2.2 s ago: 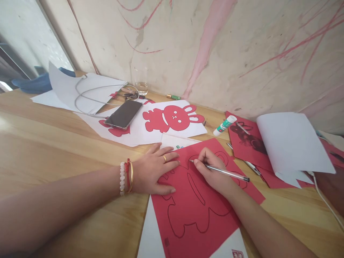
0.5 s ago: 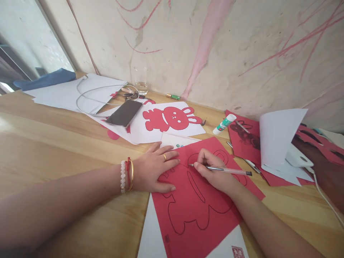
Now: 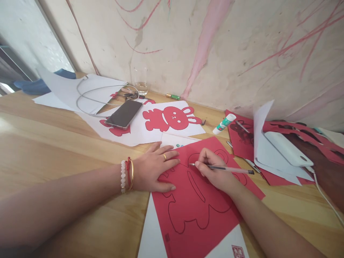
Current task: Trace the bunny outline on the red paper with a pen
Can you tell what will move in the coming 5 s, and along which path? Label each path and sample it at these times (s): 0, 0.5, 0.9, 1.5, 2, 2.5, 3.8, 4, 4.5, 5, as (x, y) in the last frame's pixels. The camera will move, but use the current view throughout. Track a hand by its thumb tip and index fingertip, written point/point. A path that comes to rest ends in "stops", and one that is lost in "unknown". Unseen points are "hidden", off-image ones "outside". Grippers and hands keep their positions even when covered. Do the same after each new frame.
clear ballpoint pen: (221, 168) (221, 171) (221, 172) (221, 171) (227, 166) (225, 181) (221, 171) (221, 172) (219, 176) (219, 177)
red paper with bunny outline: (200, 193) (200, 193) (200, 193) (200, 193) (201, 193) (199, 194) (196, 174) (195, 173) stops
left hand: (174, 189)/(180, 163) (175, 189)/(180, 163) (175, 188)/(180, 164) (175, 188)/(180, 163) (175, 188)/(179, 162) (176, 187)/(178, 165) (174, 197)/(178, 168) (176, 187)/(178, 167) stops
right hand: (196, 162)/(204, 166) (195, 164)/(204, 168) (195, 164)/(203, 168) (196, 165)/(204, 169) (200, 160)/(208, 164) (197, 166)/(207, 175) (195, 161)/(203, 167) (193, 164)/(202, 169) (192, 166)/(200, 171) (191, 168)/(199, 172)

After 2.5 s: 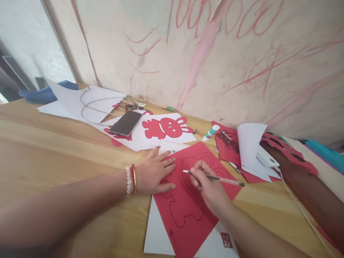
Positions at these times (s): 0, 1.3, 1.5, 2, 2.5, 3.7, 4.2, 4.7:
red paper with bunny outline: (195, 192) (191, 176) (190, 175) stops
left hand: (175, 187)/(176, 168) (174, 196)/(175, 171) (174, 187)/(176, 170) stops
right hand: (192, 167)/(200, 175) (190, 164)/(196, 169) (188, 167)/(196, 171) (187, 169)/(194, 173) stops

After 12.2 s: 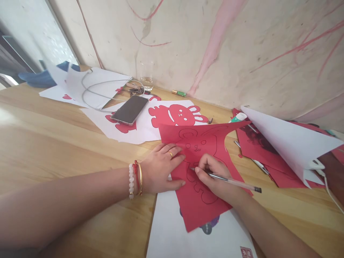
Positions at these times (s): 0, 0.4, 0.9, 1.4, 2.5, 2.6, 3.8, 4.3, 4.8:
clear ballpoint pen: (226, 180) (226, 180) (232, 177) (229, 173) (222, 179) stops

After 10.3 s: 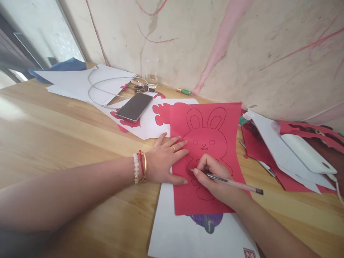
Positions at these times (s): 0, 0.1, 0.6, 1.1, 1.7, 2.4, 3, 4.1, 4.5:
clear ballpoint pen: (226, 181) (226, 181) (234, 171) (235, 171) (236, 173) (226, 178) stops
red paper with bunny outline: (204, 161) (204, 161) (204, 160) (211, 168) (217, 182) (213, 182) stops
left hand: (188, 184)/(188, 153) (188, 184)/(189, 153) (188, 183)/(189, 153) (187, 187)/(190, 152) (177, 172)/(191, 158) stops
right hand: (194, 169)/(202, 174) (194, 170)/(202, 175) (203, 161)/(211, 167) (204, 161)/(214, 171) (204, 163)/(212, 169) (194, 165)/(204, 172) stops

